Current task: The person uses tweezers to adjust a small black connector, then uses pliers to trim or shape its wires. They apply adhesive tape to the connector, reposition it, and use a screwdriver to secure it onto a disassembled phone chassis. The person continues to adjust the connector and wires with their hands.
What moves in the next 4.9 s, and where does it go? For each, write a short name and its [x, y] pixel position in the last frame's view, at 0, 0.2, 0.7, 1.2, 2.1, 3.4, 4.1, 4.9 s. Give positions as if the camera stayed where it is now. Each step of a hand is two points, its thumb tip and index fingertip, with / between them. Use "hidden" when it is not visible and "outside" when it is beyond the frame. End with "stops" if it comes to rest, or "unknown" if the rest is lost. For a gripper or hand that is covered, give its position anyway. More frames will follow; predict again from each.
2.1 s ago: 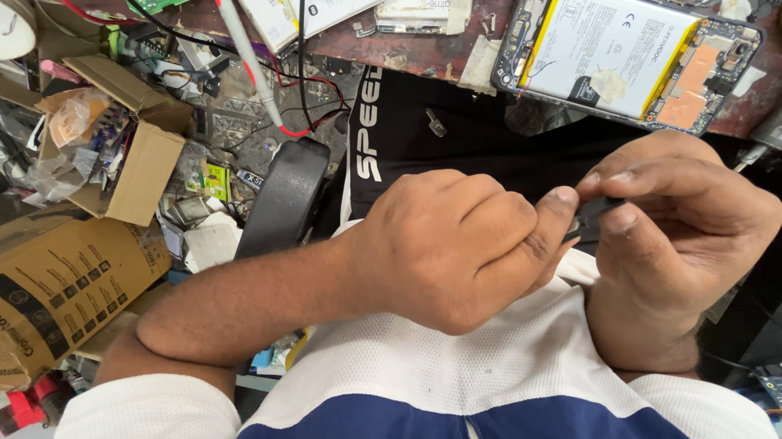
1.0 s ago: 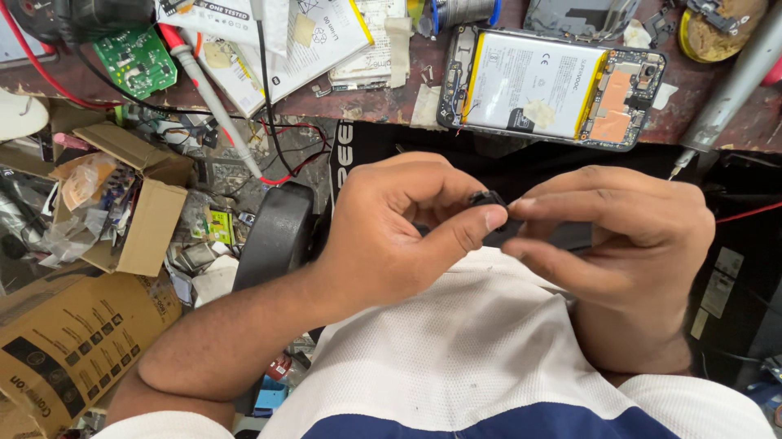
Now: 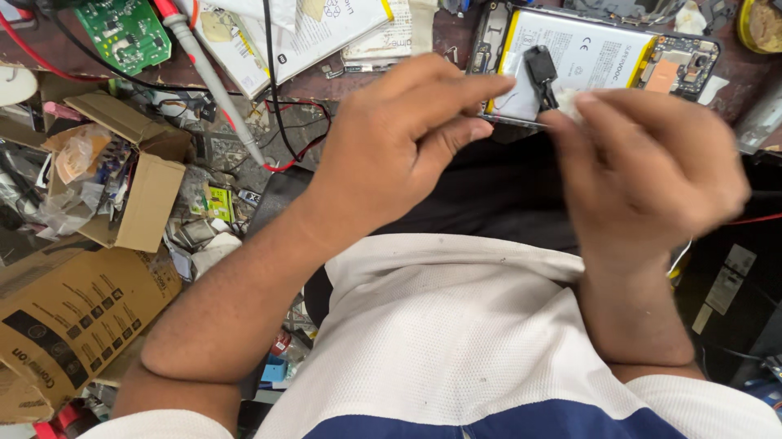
small black connector module: [542, 76] [542, 76] [542, 76] [542, 76] [542, 76] [542, 76] [525, 84] [522, 92]
left hand: [486, 127]/[494, 94] [495, 135]/[496, 115] [500, 114]/[492, 108] [505, 122]/[496, 109] [503, 125]/[492, 116] [497, 109]/[500, 89] [504, 119]/[499, 109] [508, 129]/[492, 117]
right hand: [559, 115]/[587, 108] [623, 126]/[644, 107] [510, 144]/[538, 126] [516, 123]/[537, 124] [723, 48]/[760, 40] [543, 107]/[558, 77] [532, 117]/[541, 89] [533, 125]/[547, 107]

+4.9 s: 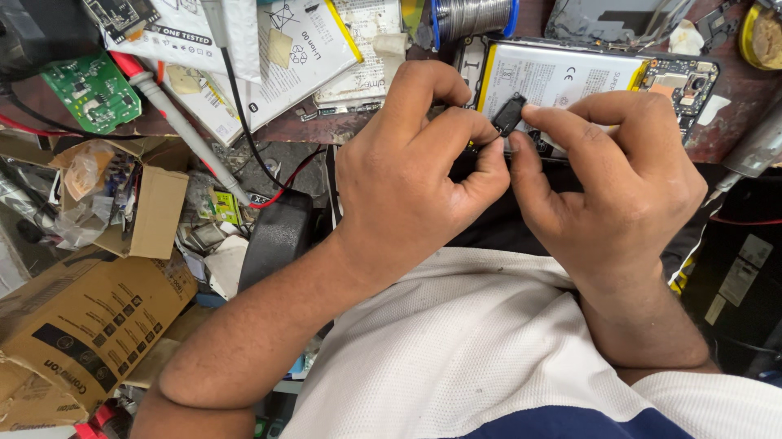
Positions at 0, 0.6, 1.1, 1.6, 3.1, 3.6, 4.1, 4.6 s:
small black connector module: [506, 118] [493, 114] [478, 109] [492, 111] [503, 116] [503, 118] [500, 118] [507, 118]
soldering iron with dark grey handle: hidden hidden hidden hidden [655, 219] [686, 201] [662, 203] [664, 200]
left hand: [498, 146]/[479, 137] [473, 135]/[463, 125] [458, 127]/[449, 122] [473, 136]/[463, 127] [491, 141]/[477, 137] [492, 144]/[482, 141] [497, 145]/[482, 142] [502, 146]/[487, 146]
right hand: [526, 134]/[539, 118] outside outside outside [573, 192]/[651, 194] [647, 189]/[702, 177] [598, 174]/[655, 141] [608, 167]/[671, 139]

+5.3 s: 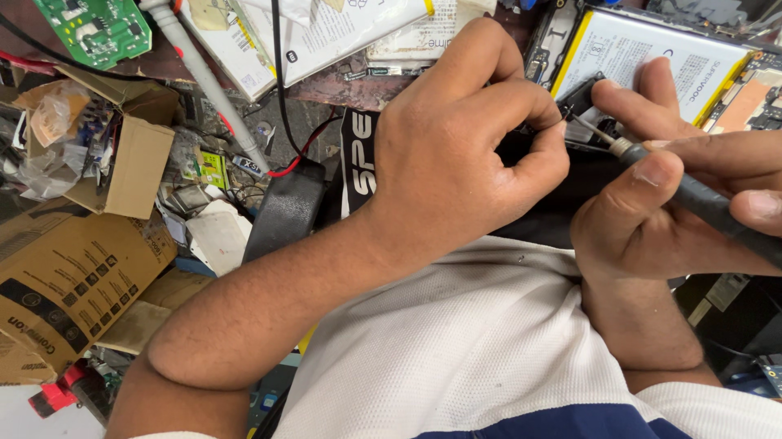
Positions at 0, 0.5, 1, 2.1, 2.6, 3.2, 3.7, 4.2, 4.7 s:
left hand: [553, 131]/[538, 129] [560, 129]/[539, 130] [558, 126]/[539, 128] [559, 136]/[542, 126] [550, 129]/[535, 124] [552, 120]/[537, 115] [550, 120]/[533, 119] [544, 119]/[526, 114] [554, 117]/[535, 121]
right hand: [654, 154]/[670, 120] [644, 156]/[643, 100] [636, 154]/[644, 102] [661, 172]/[646, 112] [651, 176]/[632, 103] [659, 190]/[651, 101] [639, 165]/[632, 106] [658, 170]/[620, 99] [649, 166]/[634, 92]

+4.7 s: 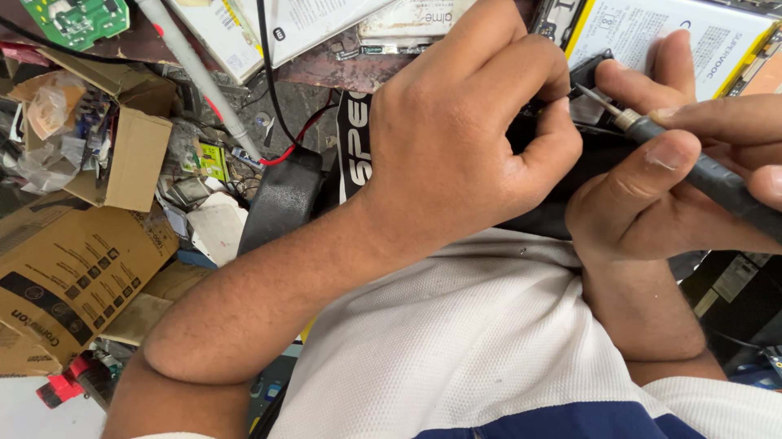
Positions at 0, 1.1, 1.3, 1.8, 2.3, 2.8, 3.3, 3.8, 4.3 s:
small black connector module: [586, 73] [596, 72] [597, 72] [599, 72] [599, 71] [596, 71] [575, 61] [580, 47] [584, 48]
soldering iron with dark grey handle: [714, 179] [704, 183] [705, 184] [701, 184] [701, 181] [713, 173] [714, 150] [728, 133] [718, 145]
left hand: [560, 99]/[540, 102] [561, 99]/[559, 95] [563, 103]/[557, 100] [563, 108]/[565, 97] [561, 105]/[563, 94] [560, 100]/[558, 93] [553, 83]/[534, 82] [557, 61]/[538, 62] [558, 68]/[530, 73]
right hand: [660, 150]/[644, 72] [650, 154]/[635, 72] [649, 158]/[638, 72] [645, 150]/[641, 73] [646, 155]/[625, 81] [670, 149]/[636, 70] [660, 104]/[739, 99] [659, 65]/[739, 88] [651, 78]/[730, 99]

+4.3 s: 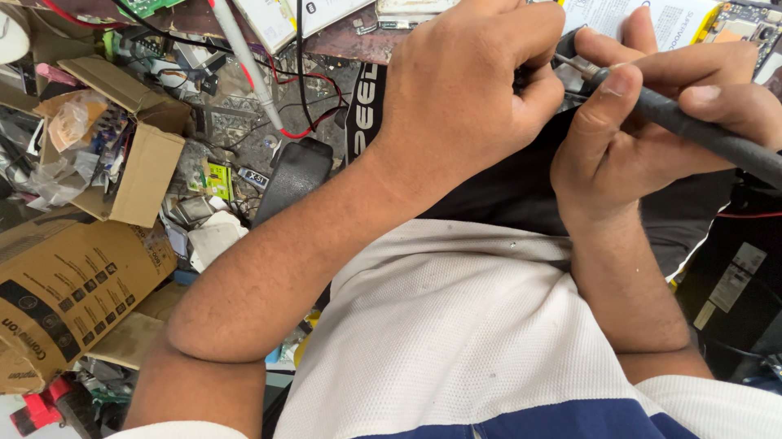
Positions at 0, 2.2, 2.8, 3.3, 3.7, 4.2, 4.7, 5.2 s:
small black connector module: [567, 46] [506, 67] [505, 45] [518, 48] [520, 59] [537, 82] [541, 72] [550, 63]
left hand: [546, 64]/[521, 66] [499, 104]/[478, 74] [491, 90]/[500, 41] [517, 97]/[511, 49] [526, 79]/[524, 44] [532, 88]/[536, 68] [543, 87]/[580, 6] [559, 85]/outside

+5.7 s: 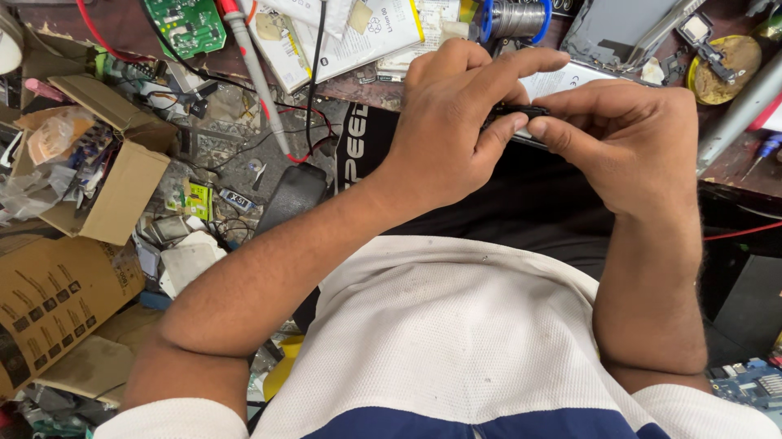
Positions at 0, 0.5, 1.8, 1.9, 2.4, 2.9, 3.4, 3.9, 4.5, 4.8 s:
small black connector module: [518, 112] [518, 106] [532, 103] [532, 102] [538, 108] [539, 110] [536, 115] [529, 122] [506, 113] [508, 111]
left hand: [523, 118]/[549, 67] [521, 107]/[519, 73] [505, 110]/[509, 103] [504, 108]/[510, 102] [512, 112]/[514, 106] [509, 118]/[521, 104] [527, 130]/[544, 90] [537, 136]/[558, 71] [519, 118]/[519, 59] [515, 122]/[514, 49]
right hand: [535, 123]/[544, 108] [570, 100]/[560, 72] [548, 111]/[546, 85] [544, 119]/[546, 87] [540, 118]/[549, 86] [546, 121]/[558, 83] [544, 117]/[551, 90] [555, 126]/[595, 77] [647, 113]/[662, 90] [558, 135]/[576, 118]

